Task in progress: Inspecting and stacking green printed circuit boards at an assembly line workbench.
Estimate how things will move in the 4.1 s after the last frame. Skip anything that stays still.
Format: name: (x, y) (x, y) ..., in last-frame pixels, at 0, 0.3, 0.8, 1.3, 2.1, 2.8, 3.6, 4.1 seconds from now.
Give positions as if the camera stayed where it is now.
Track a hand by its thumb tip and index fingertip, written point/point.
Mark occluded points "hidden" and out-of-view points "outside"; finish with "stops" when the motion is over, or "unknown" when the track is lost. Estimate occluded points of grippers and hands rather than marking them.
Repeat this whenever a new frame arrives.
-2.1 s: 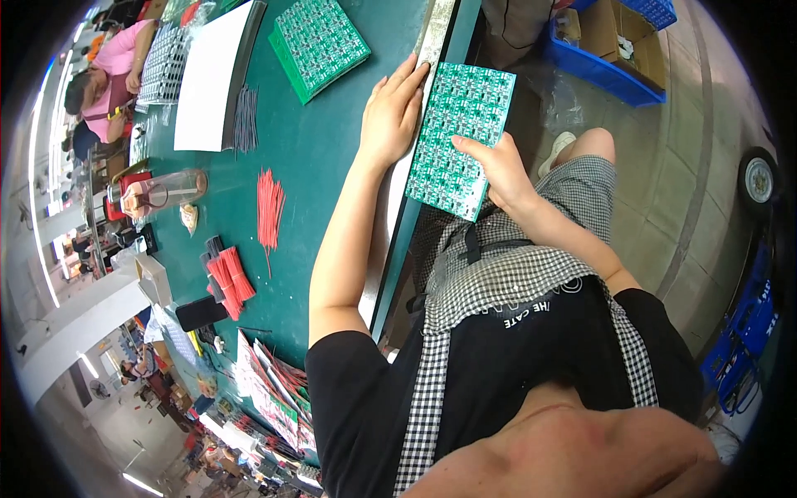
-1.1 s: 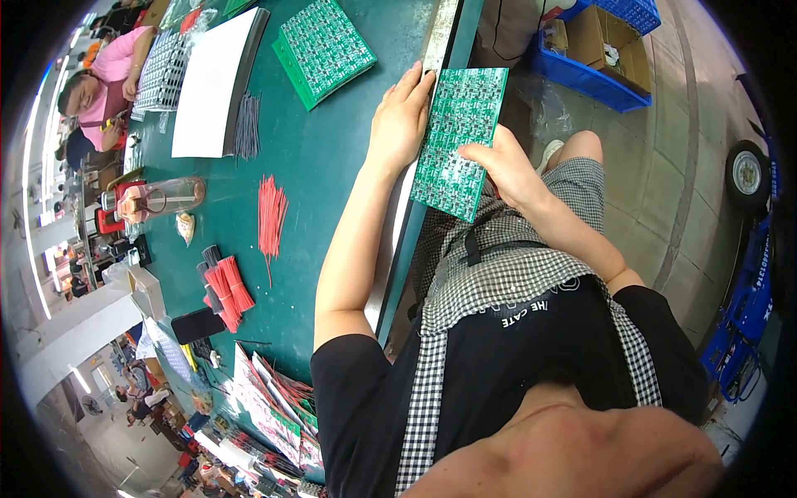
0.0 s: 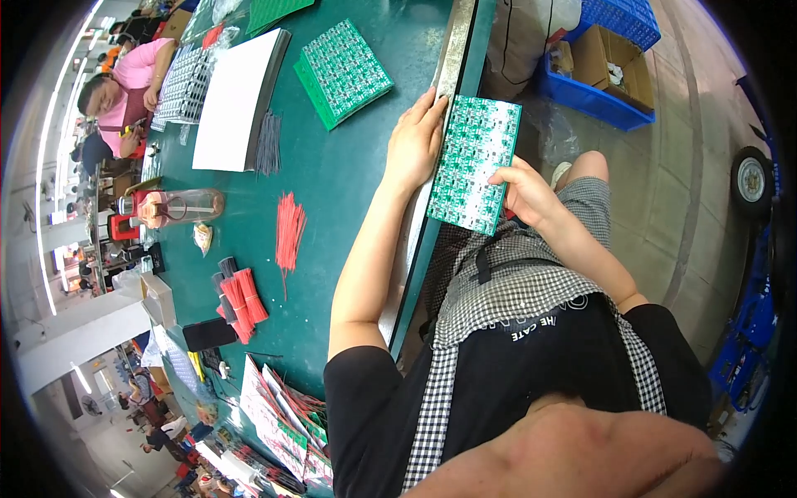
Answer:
green circuit board panel: (474, 163) (477, 163) (508, 157) (521, 176) (528, 169) (450, 197) (346, 218) (340, 222)
green circuit board panel: (346, 67) (346, 67) (346, 67) (346, 67) (346, 67) (346, 67) (359, 57) (375, 46)
left hand: (440, 123)/(444, 98) (438, 122)/(442, 98) (441, 125)/(437, 123) (476, 166)/(475, 162) (480, 184)/(478, 171) (434, 229)/(429, 205) (350, 238)/(319, 218) (330, 229)/(318, 224)
right hand: (491, 176)/(477, 154) (496, 177)/(481, 155) (520, 179)/(503, 148) (517, 189)/(501, 161) (517, 183)/(502, 154) (486, 171)/(468, 149) (375, 56)/(393, 36) (394, 42)/(398, 35)

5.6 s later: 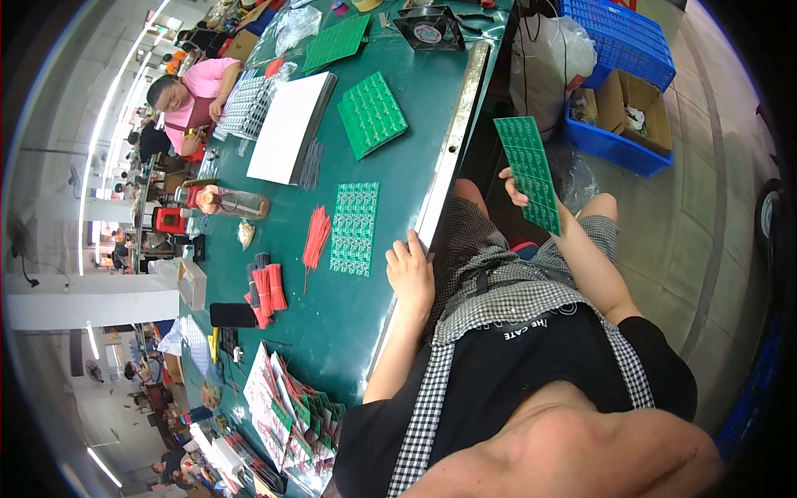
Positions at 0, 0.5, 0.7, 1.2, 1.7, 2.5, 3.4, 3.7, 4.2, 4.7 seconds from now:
green circuit board panel: (528, 173) (529, 172) (519, 176) (497, 180) (507, 178) (515, 167) (503, 152) (488, 180) (516, 169) (561, 142)
long metal bar: (427, 224) (446, 224) (450, 226) (459, 219) (459, 238) (436, 256) (422, 273) (416, 289) (410, 282) (424, 256)
left hand: (429, 256)/(410, 233) (435, 276)/(431, 261) (436, 267)/(445, 261) (455, 278)/(461, 288) (464, 289)/(470, 285) (437, 272)/(455, 283) (430, 249)/(444, 262) (449, 271)/(437, 265) (426, 275)/(417, 262) (439, 256)/(423, 243)
right hand: (524, 174)/(506, 176) (522, 165)/(488, 162) (509, 167)/(472, 166) (491, 170)/(456, 175) (501, 163)/(455, 177) (491, 167)/(457, 177) (475, 150)/(444, 165) (463, 181)/(423, 200) (495, 146)/(452, 158) (517, 104)/(473, 109)

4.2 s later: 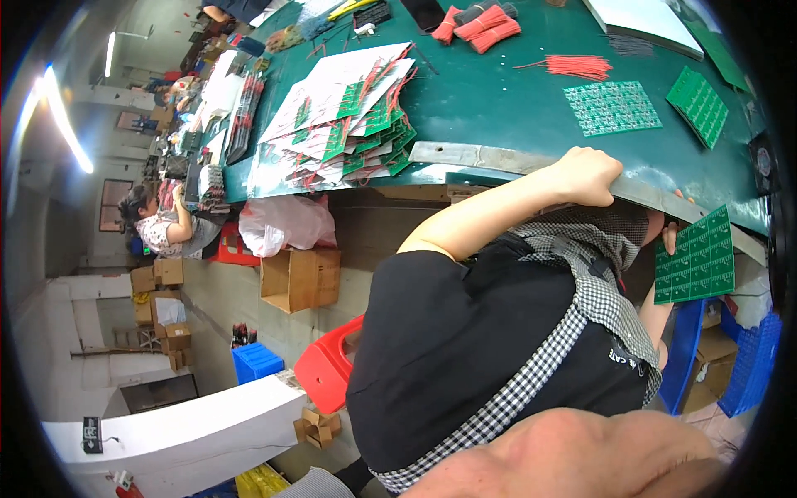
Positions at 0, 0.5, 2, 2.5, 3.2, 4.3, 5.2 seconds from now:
green circuit board panel: (696, 258) (727, 300) (648, 221) (635, 218) (624, 231) (675, 261) (668, 226)
long metal bar: (598, 181) (641, 193) (650, 137) (632, 159) (630, 184) (657, 179) (669, 180)
left hand: (601, 193)/(605, 180) (639, 205)/(645, 186) (569, 23)/(575, 25) (685, 252)/(691, 251) (551, 191)/(564, 157) (591, 174)/(602, 147) (659, 192)/(669, 166)
right hand: (704, 232)/(688, 192) (740, 253)/(733, 212) (637, 157)/(646, 125) (619, 174)/(620, 150) (618, 199)/(617, 176) (685, 271)/(682, 264) (670, 235)/(676, 232)

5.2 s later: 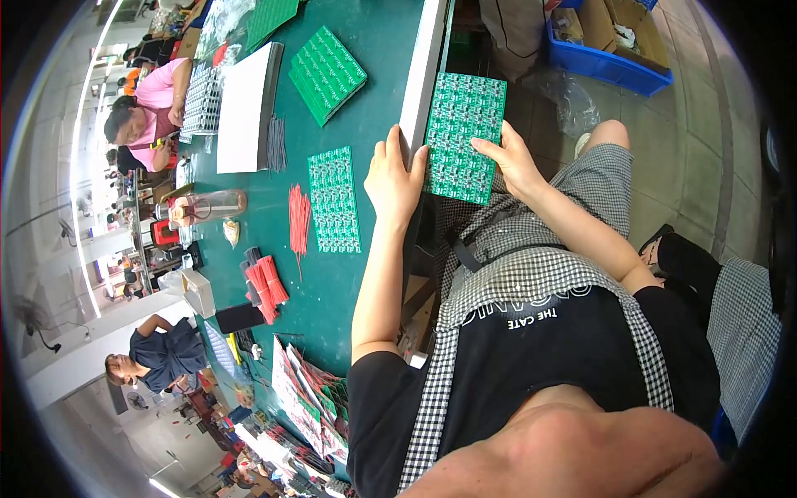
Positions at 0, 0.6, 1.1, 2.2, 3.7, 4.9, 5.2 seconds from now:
left hand: (424, 149)/(395, 128) (423, 152)/(396, 130) (413, 150)/(399, 132) (423, 154)/(407, 135) (427, 156)/(410, 138) (433, 139)/(420, 107) (436, 143)/(413, 114)
right hand: (475, 138)/(473, 122) (464, 138)/(457, 126) (462, 136)/(454, 125) (458, 138)/(448, 128) (460, 147)/(446, 128) (469, 148)/(459, 137) (470, 151)/(458, 139)

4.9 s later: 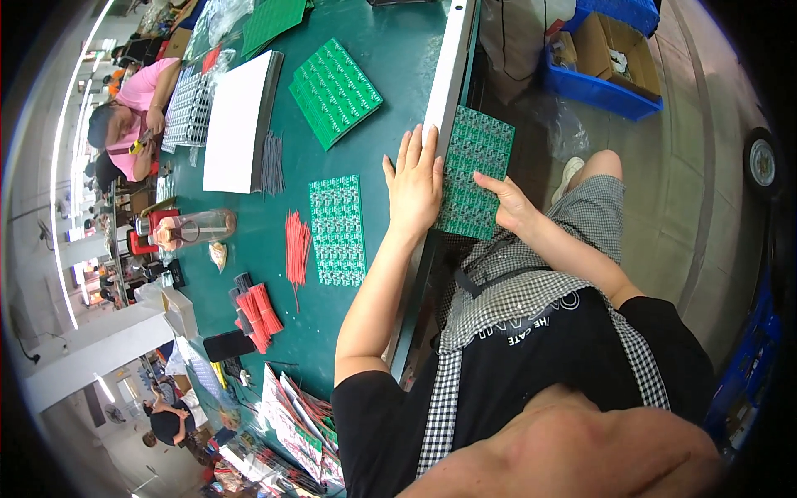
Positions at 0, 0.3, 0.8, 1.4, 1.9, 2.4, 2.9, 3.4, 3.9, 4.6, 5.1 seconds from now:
green circuit board panel: (473, 171) (476, 172) (464, 167) (469, 165) (517, 173) (506, 176) (476, 176) (475, 175) stops
long metal bar: (431, 162) (432, 162) (408, 195) (413, 192) (419, 157) (417, 161) (423, 178) (425, 175) (426, 173) hidden hidden
left hand: (441, 162)/(429, 129) (445, 167)/(423, 136) (421, 271)/(381, 253) (414, 259)/(387, 248) (452, 81)/(422, 75) (448, 80)/(425, 75) (433, 145)/(430, 118) (443, 152)/(431, 118) (444, 155)/(429, 119) unknown
right hand: (476, 173)/(464, 160) (477, 176)/(464, 162) (476, 166)/(464, 157) (475, 163)/(467, 154) (520, 173)/(513, 163) (509, 175)/(501, 163) (480, 170)/(470, 164) (480, 170)/(471, 162) (482, 167)/(471, 162) stops

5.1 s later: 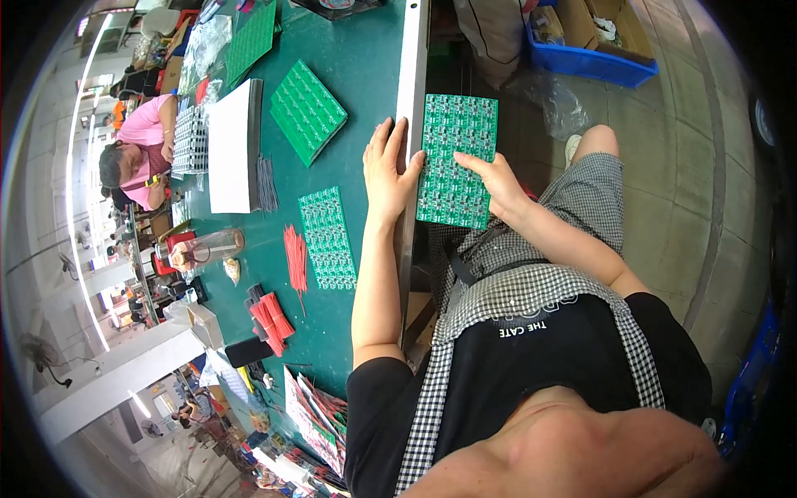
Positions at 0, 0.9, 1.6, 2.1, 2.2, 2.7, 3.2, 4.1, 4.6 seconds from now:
green circuit board panel: (457, 161) (455, 158) (459, 157) (461, 157) (460, 158) (458, 159) (460, 158) (448, 159) (475, 166)
right hand: (459, 152)/(449, 149) (456, 154)/(446, 145) (464, 143)/(483, 96) (464, 128)/(481, 98) (465, 123)/(474, 101) (459, 138)/(448, 126) (458, 109)/(455, 90) (441, 133)/(426, 121) (471, 138)/(469, 131)

